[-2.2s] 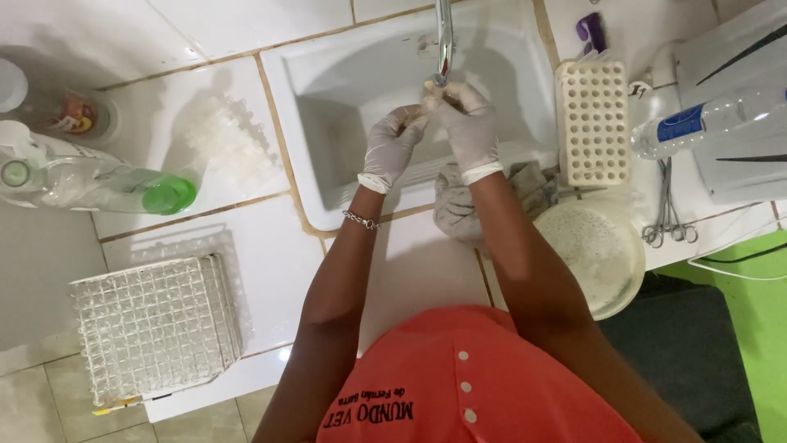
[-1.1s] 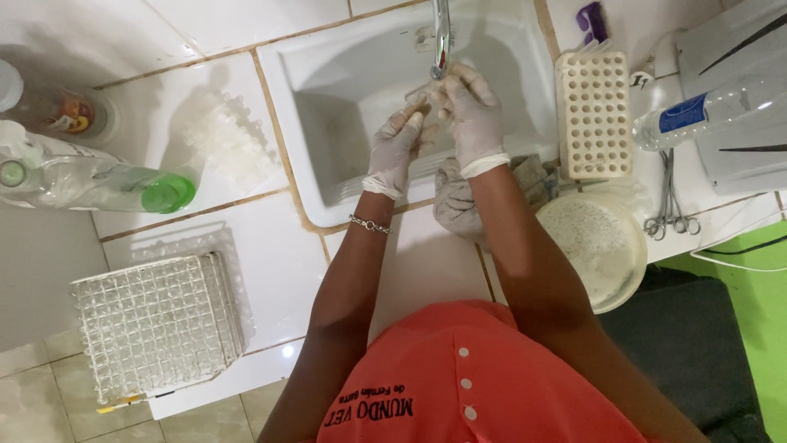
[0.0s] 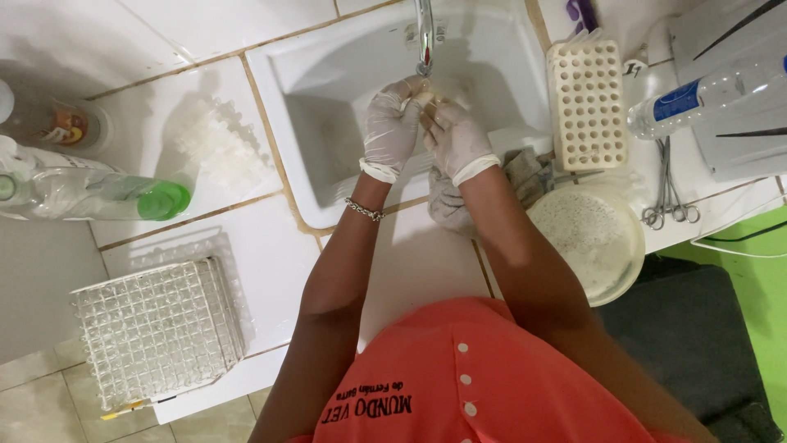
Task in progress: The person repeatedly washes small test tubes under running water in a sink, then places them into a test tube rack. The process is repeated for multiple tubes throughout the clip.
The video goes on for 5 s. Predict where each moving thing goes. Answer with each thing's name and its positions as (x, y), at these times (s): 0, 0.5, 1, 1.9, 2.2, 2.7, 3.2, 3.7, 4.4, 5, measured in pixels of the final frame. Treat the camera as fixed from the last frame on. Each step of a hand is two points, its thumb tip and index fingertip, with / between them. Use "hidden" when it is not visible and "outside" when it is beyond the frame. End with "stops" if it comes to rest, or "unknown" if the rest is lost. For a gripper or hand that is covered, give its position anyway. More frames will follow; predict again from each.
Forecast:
small clear test tube: (421, 95) (388, 88) (404, 88) (420, 98) (428, 87) (452, 80) (498, 82) (651, 136) (598, 151) hidden
left hand: (424, 93)/(428, 78) (373, 90)/(374, 79) (393, 93)/(400, 88) (401, 113)/(409, 93) (424, 114)/(417, 107) (450, 121)/(433, 100) (455, 121)/(435, 95) (468, 131)/(457, 111) (419, 137)/(413, 123) (314, 180)/(310, 167)
right hand: (438, 106)/(442, 100) (422, 119)/(427, 111) (437, 116)/(442, 110) (404, 105)/(401, 76) (437, 82)/(431, 70) (462, 89)/(459, 73) (508, 89)/(503, 70) (657, 146)/(659, 134) (600, 151)/(599, 145) (600, 156)/(592, 113)

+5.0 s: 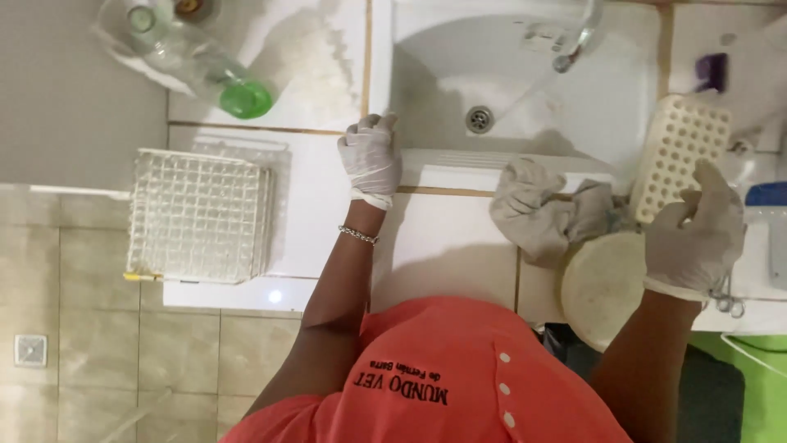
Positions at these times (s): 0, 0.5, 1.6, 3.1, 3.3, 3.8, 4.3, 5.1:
small clear test tube: hidden hidden (519, 105) (533, 92) (537, 86) (543, 81) (537, 81) (538, 88)
left hand: (393, 136)/(395, 121) (334, 123)/(335, 112) (505, 116)/(513, 112) (533, 94)/(537, 82) (544, 86)/(545, 85) (538, 89)/(549, 76) (517, 74)/(522, 69) (518, 89)/(529, 86)
right hand: (689, 211)/(700, 166) (508, 154)/(496, 138) (522, 109)/(530, 84) (528, 114)/(523, 99) (527, 118)/(529, 105) (528, 141)/(520, 128) (537, 109)/(544, 89) (548, 95)/(554, 77)

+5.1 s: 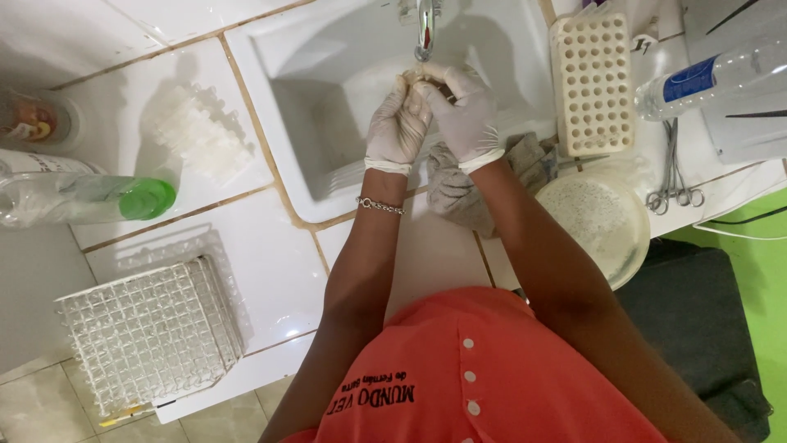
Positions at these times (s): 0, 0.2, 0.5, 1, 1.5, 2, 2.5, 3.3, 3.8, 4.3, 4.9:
small clear test tube: (414, 76) (418, 75) (413, 73) (414, 72) (416, 71) (419, 84) (420, 80) (440, 69) (422, 103) (443, 114) (656, 123)
left hand: (401, 81)/(410, 74) (404, 81)/(412, 73) (413, 79)/(405, 40) (412, 81)/(394, 32) (393, 78)/(383, 63) (406, 89)/(405, 96) (406, 92)/(402, 92) (424, 68)/(378, 30) (415, 102)/(421, 103) (389, 104)/(374, 91) (367, 111)/(356, 101)
right hand: (421, 85)/(419, 66) (425, 87)/(420, 69) (445, 110)/(440, 83) (431, 110)/(430, 90) (424, 91)/(422, 73) (427, 92)/(426, 77) (435, 89)/(433, 72) (451, 90)/(452, 69) (426, 104)/(433, 87) (441, 128)/(446, 118) (662, 132)/(659, 119)

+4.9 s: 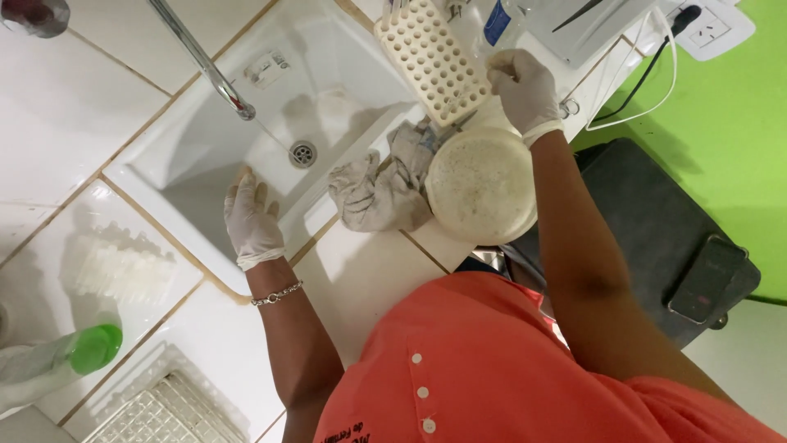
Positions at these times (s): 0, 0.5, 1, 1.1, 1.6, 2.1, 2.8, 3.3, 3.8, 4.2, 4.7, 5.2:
small clear test tube: (489, 70) (478, 85) (468, 93) hidden hidden hidden hidden hidden hidden hidden hidden hidden
small clear test tube: hidden hidden hidden hidden hidden (177, 268) (175, 255) (277, 136) (267, 129) (277, 130) (267, 129) (266, 124)
left hand: (248, 179)/(241, 174) (246, 185)/(243, 177) (245, 186)/(242, 180) (241, 190)/(239, 184) (197, 275)/(171, 269) (184, 283)/(175, 277) (184, 262)/(173, 261) (289, 144)/(286, 131) (274, 140)/(278, 134) (291, 116)/(276, 112) (274, 120)/(268, 110) (261, 139)/(253, 128)
right hand: (497, 75)/(490, 65) (483, 87)/(476, 81) (473, 92)/(466, 82) (491, 94)/(478, 54) (325, 153)/(312, 144) (283, 202)/(273, 194) (286, 196)/(274, 189) (267, 137)/(265, 128) (266, 122)/(264, 114) (314, 137)/(308, 126) (300, 141)/(293, 132) (275, 110)/(279, 99)

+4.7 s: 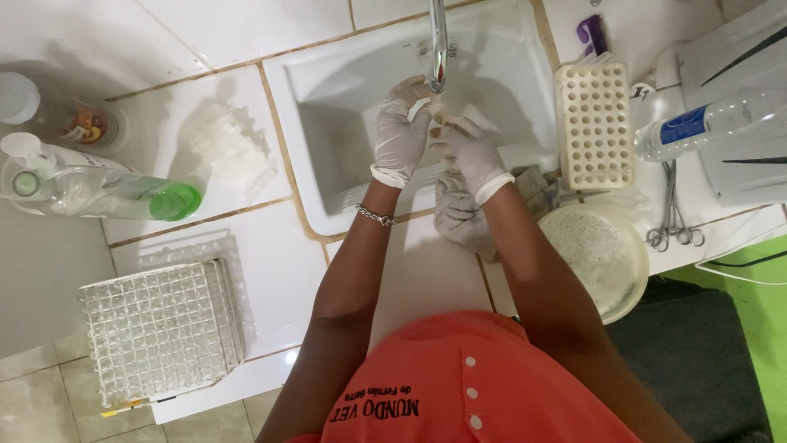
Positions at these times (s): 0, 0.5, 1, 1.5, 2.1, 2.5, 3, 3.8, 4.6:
small clear test tube: (424, 106) (427, 101) (430, 99) (432, 101) (415, 109) (418, 107) (415, 113) (462, 121) (428, 112)
left hand: (436, 102)/(437, 91) (413, 111)/(413, 98) (427, 128)/(419, 114) (434, 121)/(427, 108) (430, 104)/(430, 97) (433, 104)/(431, 96) (417, 119)/(422, 105) (449, 141)/(444, 129) (423, 104)/(420, 92)
right hand: (440, 130)/(437, 119) (445, 94)/(451, 86) (429, 106)/(431, 98) (432, 103)/(436, 97) (434, 121)/(427, 121) (435, 116)/(429, 116) (445, 105)/(452, 99) (460, 122)/(474, 78) (436, 114)/(438, 114)

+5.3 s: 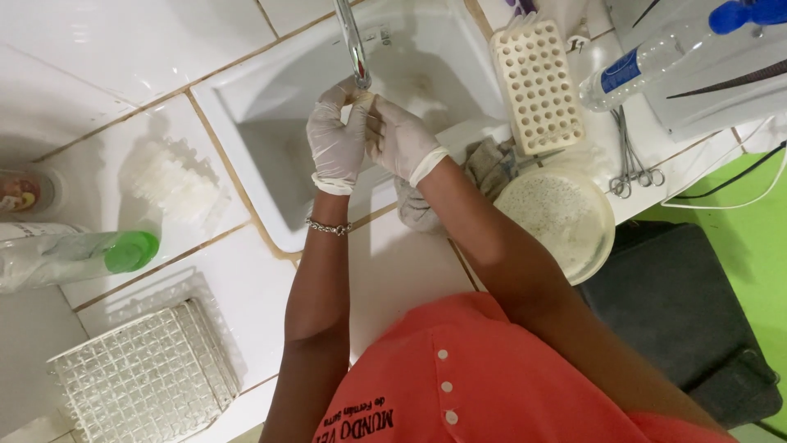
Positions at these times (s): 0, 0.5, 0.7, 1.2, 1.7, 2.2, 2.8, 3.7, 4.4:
small clear test tube: (362, 101) (372, 105) (370, 115) (385, 127) (399, 119) (402, 117) (619, 105) (577, 131) hidden
left hand: (369, 95)/(362, 82) (372, 126)/(367, 116) (378, 126)/(374, 116) (390, 147)/(381, 125) (389, 135)/(395, 129) (397, 145)/(401, 139) (377, 161)/(380, 147) (366, 165)/(364, 157) (244, 215)/(224, 205)
right hand: (374, 95)/(367, 104) (371, 105)/(371, 91) (368, 123)/(367, 111) (384, 133)/(392, 121) (417, 114)/(399, 87) (410, 119)/(398, 108) (624, 106)/(626, 96) (582, 130)/(587, 122) (407, 155)/(402, 137)

